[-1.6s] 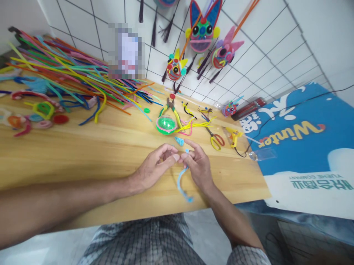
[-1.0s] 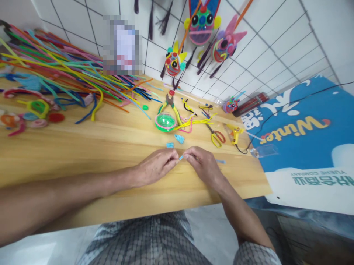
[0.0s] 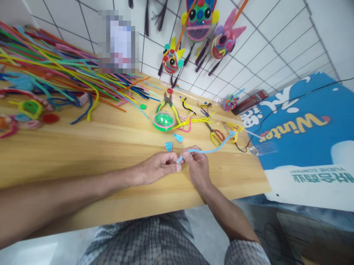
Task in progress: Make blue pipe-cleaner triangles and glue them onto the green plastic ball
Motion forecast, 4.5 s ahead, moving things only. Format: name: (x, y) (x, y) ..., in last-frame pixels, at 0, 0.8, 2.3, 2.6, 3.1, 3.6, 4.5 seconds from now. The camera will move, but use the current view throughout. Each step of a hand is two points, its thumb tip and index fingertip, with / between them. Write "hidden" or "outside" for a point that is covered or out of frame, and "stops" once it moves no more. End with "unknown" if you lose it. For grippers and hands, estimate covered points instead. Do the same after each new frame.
light blue pipe cleaner: (207, 152) (214, 160) (204, 143) (206, 144) (198, 137) (194, 137) (198, 141)
left hand: (182, 172)/(175, 173) (174, 158)/(172, 166) (172, 161)/(169, 166) (175, 161)/(172, 166) (176, 160)/(171, 168) (172, 163)/(179, 162) (180, 163)/(183, 168)
right hand: (184, 150)/(185, 154) (181, 149)/(183, 153) (195, 147)/(193, 157) (195, 147)/(193, 157) (188, 143)/(187, 155) (194, 131)/(185, 142) (211, 124)/(203, 130)

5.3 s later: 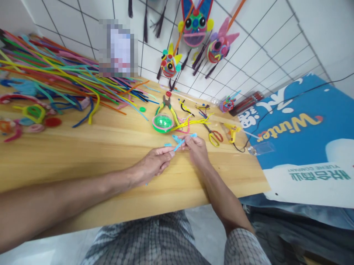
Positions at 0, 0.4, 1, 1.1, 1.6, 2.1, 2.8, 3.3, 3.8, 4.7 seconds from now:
light blue pipe cleaner: (175, 149) (176, 153) (177, 151) (178, 149) (184, 144) (196, 137) (201, 138) (205, 137) (204, 136) (207, 148)
left hand: (178, 152)/(178, 154) (179, 155)/(179, 158) (176, 154)/(178, 158) (176, 154)/(178, 158) (176, 154)/(177, 158) (179, 155)/(172, 159) (176, 151)/(173, 158) (176, 152)/(174, 158) (176, 151)/(176, 161) (177, 161)/(168, 174)
right hand: (186, 136)/(180, 140) (190, 134)/(183, 140) (183, 139)/(178, 146) (185, 137)/(180, 144) (188, 136)/(181, 145) (188, 135)/(181, 143) (182, 139)/(177, 147) (190, 135)/(184, 142) (193, 134)/(187, 141) (191, 148)/(184, 154)

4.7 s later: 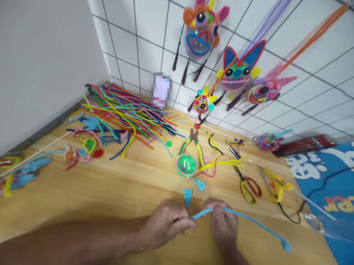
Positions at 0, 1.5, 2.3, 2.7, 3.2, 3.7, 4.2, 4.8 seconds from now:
light blue pipe cleaner: (241, 214) (237, 194) (227, 225) (212, 233) (219, 192) (214, 184) (219, 203) (216, 200)
blue pipe-cleaner triangle: (200, 185) (200, 185) (200, 185) (200, 185) (200, 185) (199, 181) (206, 203) (199, 194)
left hand: (197, 221)/(183, 234) (193, 208)/(184, 219) (194, 217)/(187, 226) (194, 229)/(191, 235) (191, 202)/(193, 192) (191, 195)/(191, 190) (207, 206)/(206, 189) (203, 202)/(195, 193)
right hand: (216, 203)/(207, 208) (201, 203)/(197, 211) (208, 221)/(207, 219) (193, 224)/(192, 217) (221, 192)/(215, 191) (203, 185)/(204, 184) (210, 198)/(204, 190) (204, 195)/(203, 189)

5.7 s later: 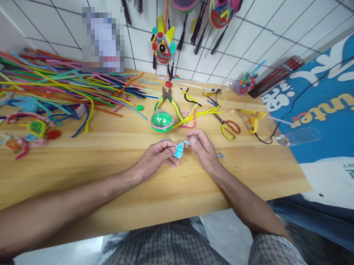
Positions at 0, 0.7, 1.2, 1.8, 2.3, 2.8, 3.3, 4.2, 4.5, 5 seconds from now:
light blue pipe cleaner: (200, 148) (197, 148) (198, 150) (197, 151) (196, 150) (195, 150) (196, 148) (201, 166) (198, 159) (200, 160)
right hand: (188, 139)/(186, 139) (180, 146)/(181, 147) (182, 146)/(183, 147) (181, 147)/(183, 150) (183, 149)/(184, 151) (181, 148)/(182, 150) (183, 147)/(183, 149) (205, 125)/(206, 127) (229, 123)/(229, 126) (249, 123)/(256, 122)

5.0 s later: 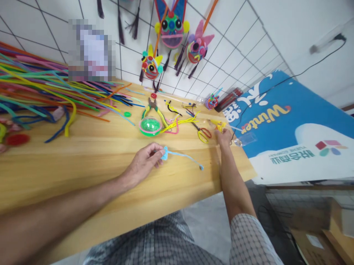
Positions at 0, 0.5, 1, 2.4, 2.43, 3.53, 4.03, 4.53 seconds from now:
blue pipe-cleaner triangle: (165, 154) (164, 150) stops
yellow hot glue gun: (220, 126) (210, 129) (189, 136) (183, 142) (182, 142) (183, 142) (222, 120) (217, 128)

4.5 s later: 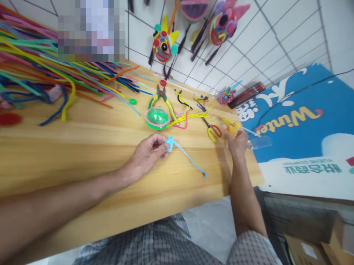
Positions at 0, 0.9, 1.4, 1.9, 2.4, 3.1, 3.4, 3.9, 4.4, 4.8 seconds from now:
light blue pipe cleaner: (189, 158) (186, 148) (187, 150) (187, 149) (187, 152) (188, 152) (187, 151) (186, 150) (190, 146) (194, 135)
blue pipe-cleaner triangle: (169, 144) (170, 145) (170, 145) (171, 145) (171, 148) (171, 149) (171, 149) (171, 150) (176, 148) (184, 154)
left hand: (172, 144)/(167, 146) (171, 146)/(167, 147) (171, 146)/(169, 147) (172, 146)/(170, 147) (172, 144)/(170, 149) (172, 142)/(171, 148) (175, 145)/(170, 151) (174, 146)/(170, 151) (177, 147)/(175, 150) (180, 157)/(184, 159)
right hand: (226, 130)/(234, 129) (173, 144)/(178, 147) (173, 144)/(178, 147) (174, 144)/(175, 148) (175, 145)/(175, 149) (176, 146)/(177, 150) (175, 146)/(176, 150) (176, 147)/(176, 150) (187, 151)/(185, 152) (188, 157)/(185, 157)

